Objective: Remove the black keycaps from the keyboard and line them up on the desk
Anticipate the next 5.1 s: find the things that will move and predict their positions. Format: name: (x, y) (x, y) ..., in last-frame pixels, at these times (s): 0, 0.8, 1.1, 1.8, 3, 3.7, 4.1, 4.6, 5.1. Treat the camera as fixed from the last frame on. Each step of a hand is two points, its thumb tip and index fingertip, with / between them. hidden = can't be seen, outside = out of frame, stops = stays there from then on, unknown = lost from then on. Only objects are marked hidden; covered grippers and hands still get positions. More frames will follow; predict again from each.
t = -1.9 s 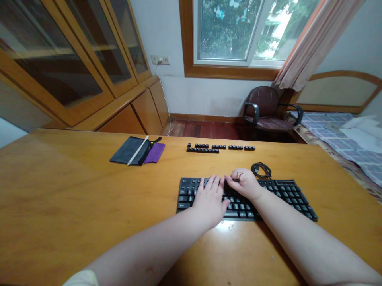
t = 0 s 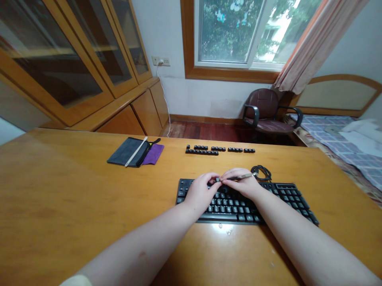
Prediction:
wire keycap puller: (238, 178) (241, 173) (231, 183) (240, 142) (228, 151) (227, 151) (227, 150) (228, 148) (247, 160)
black keycap: (218, 180) (214, 178) (217, 182) (230, 140) (221, 153) stops
left hand: (220, 183)/(221, 178) (210, 176)/(213, 170) (213, 179)/(216, 171) (218, 186)/(219, 174) (219, 186)/(220, 174) (219, 186)/(220, 174) (219, 186)/(220, 175) (224, 190)/(222, 176) (238, 229)/(236, 191)
right hand: (224, 183)/(221, 182) (233, 171)/(225, 172) (220, 186)/(217, 180) (232, 142)/(233, 139) (224, 155)/(224, 154) (223, 155)/(223, 153) (223, 155)/(223, 153) (223, 151)/(224, 151) (242, 155)/(238, 162)

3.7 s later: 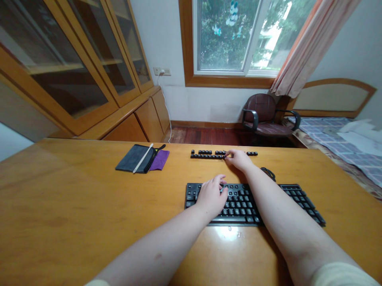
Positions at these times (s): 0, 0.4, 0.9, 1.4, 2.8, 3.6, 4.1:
black keyboard: (252, 204) (252, 204) (252, 204) (250, 205) (235, 202) stops
wire keycap puller: (230, 155) (230, 154) (231, 152) (251, 162) (236, 186) (253, 174) (245, 179)
black keycap: hidden hidden hidden hidden hidden (235, 180) (223, 186)
left hand: (225, 189)/(226, 177) (225, 189)/(226, 178) (230, 193)/(228, 179) (247, 231)/(242, 193) (252, 227)/(237, 196) (245, 213)/(236, 188) (229, 191)/(230, 181)
right hand: (227, 159)/(226, 157) (226, 158)/(226, 157) (227, 155)/(227, 155) (246, 158)/(242, 165) (223, 188)/(227, 194) (242, 171)/(238, 177) (236, 180)/(232, 185)

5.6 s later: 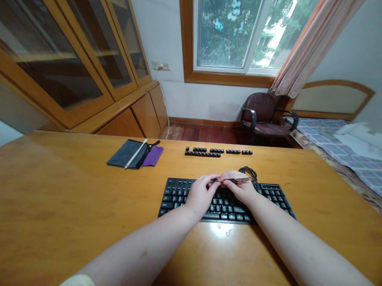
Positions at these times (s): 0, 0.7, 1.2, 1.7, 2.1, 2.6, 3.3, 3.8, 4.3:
wire keycap puller: (235, 180) (235, 179) (236, 182) (237, 182) (237, 181) (229, 184) (237, 147) (230, 153) (230, 154)
black keycap: (214, 182) (216, 180) (215, 179) (216, 180) (214, 179) (216, 181) (228, 151) (225, 157) (225, 156)
left hand: (218, 184)/(220, 177) (217, 183)/(219, 177) (215, 183)/(217, 176) (217, 183)/(220, 176) (213, 180)/(216, 176) (212, 180)/(214, 171) (218, 183)/(224, 182) (219, 183)/(225, 184) (219, 184)/(225, 185)
right hand: (224, 182)/(220, 184) (224, 180)/(221, 180) (224, 183)/(220, 182) (223, 182)/(221, 184) (230, 178)/(223, 183) (220, 187)/(216, 178) (230, 152)/(229, 149) (226, 159)/(227, 156) (226, 159)/(227, 156)

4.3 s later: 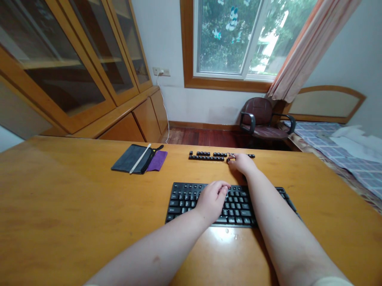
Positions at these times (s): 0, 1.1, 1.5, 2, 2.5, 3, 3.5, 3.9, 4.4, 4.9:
wire keycap puller: (233, 157) (230, 156) (230, 155) (251, 144) (241, 178) (232, 184) (230, 194) (244, 179) (239, 181) (235, 182)
black keycap: hidden hidden hidden hidden hidden hidden hidden (227, 186) (218, 186) (219, 190)
left hand: (225, 188)/(230, 189) (226, 188)/(231, 188) (226, 188)/(230, 188) (226, 193)/(229, 189) (233, 204)/(229, 185) (230, 201)/(224, 192) (231, 202)/(224, 185) (228, 199)/(224, 183) (224, 190)/(225, 186) (229, 192)/(226, 192)
right hand: (229, 163)/(230, 160) (228, 160)/(227, 159) (227, 160)/(227, 159) (243, 141)/(237, 145) (231, 178)/(235, 186) (220, 189)/(226, 192) (220, 200)/(222, 198) (230, 180)/(229, 184) (228, 181)/(227, 185) (225, 186)/(225, 192)

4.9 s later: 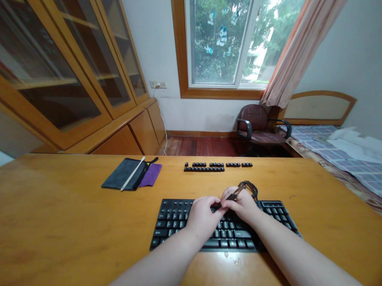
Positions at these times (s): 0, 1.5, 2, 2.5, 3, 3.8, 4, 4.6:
wire keycap puller: (233, 196) (229, 199) (237, 156) (231, 166) (231, 165) (230, 165) (230, 164) (238, 158)
black keycap: (217, 206) (218, 199) (233, 162) (228, 170) stops
left hand: (227, 208)/(224, 207) (215, 197)/(216, 190) (215, 198)/(216, 191) stops
right hand: (222, 201)/(223, 207) (219, 203)/(216, 197) (233, 165)/(234, 162) (228, 170)/(227, 168) (229, 170)/(228, 167) (228, 170)/(227, 167) (228, 170)/(228, 167) (233, 158)/(233, 161)

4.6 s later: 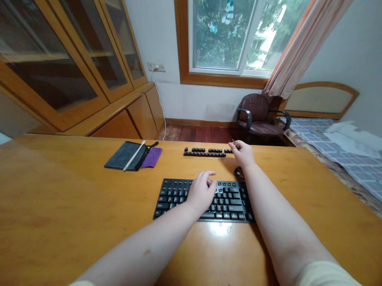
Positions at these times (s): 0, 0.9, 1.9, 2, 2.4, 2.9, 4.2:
wire keycap puller: (235, 145) (236, 176) (234, 177) (235, 179) (241, 175) (235, 174) (232, 178)
black keycap: hidden hidden hidden hidden (229, 184) (222, 183) (215, 184)
left hand: (213, 181)/(215, 175) (222, 192)/(222, 181) (222, 193)/(222, 182) (222, 194)/(222, 182) (223, 193)/(222, 182) (222, 189)/(221, 183) (221, 187)/(220, 184)
right hand: (231, 144)/(231, 147) (228, 173)/(237, 183) (230, 175)/(227, 182) (232, 177)/(228, 183) (249, 166)/(235, 175) (241, 168)/(231, 175) (222, 184)/(221, 182)

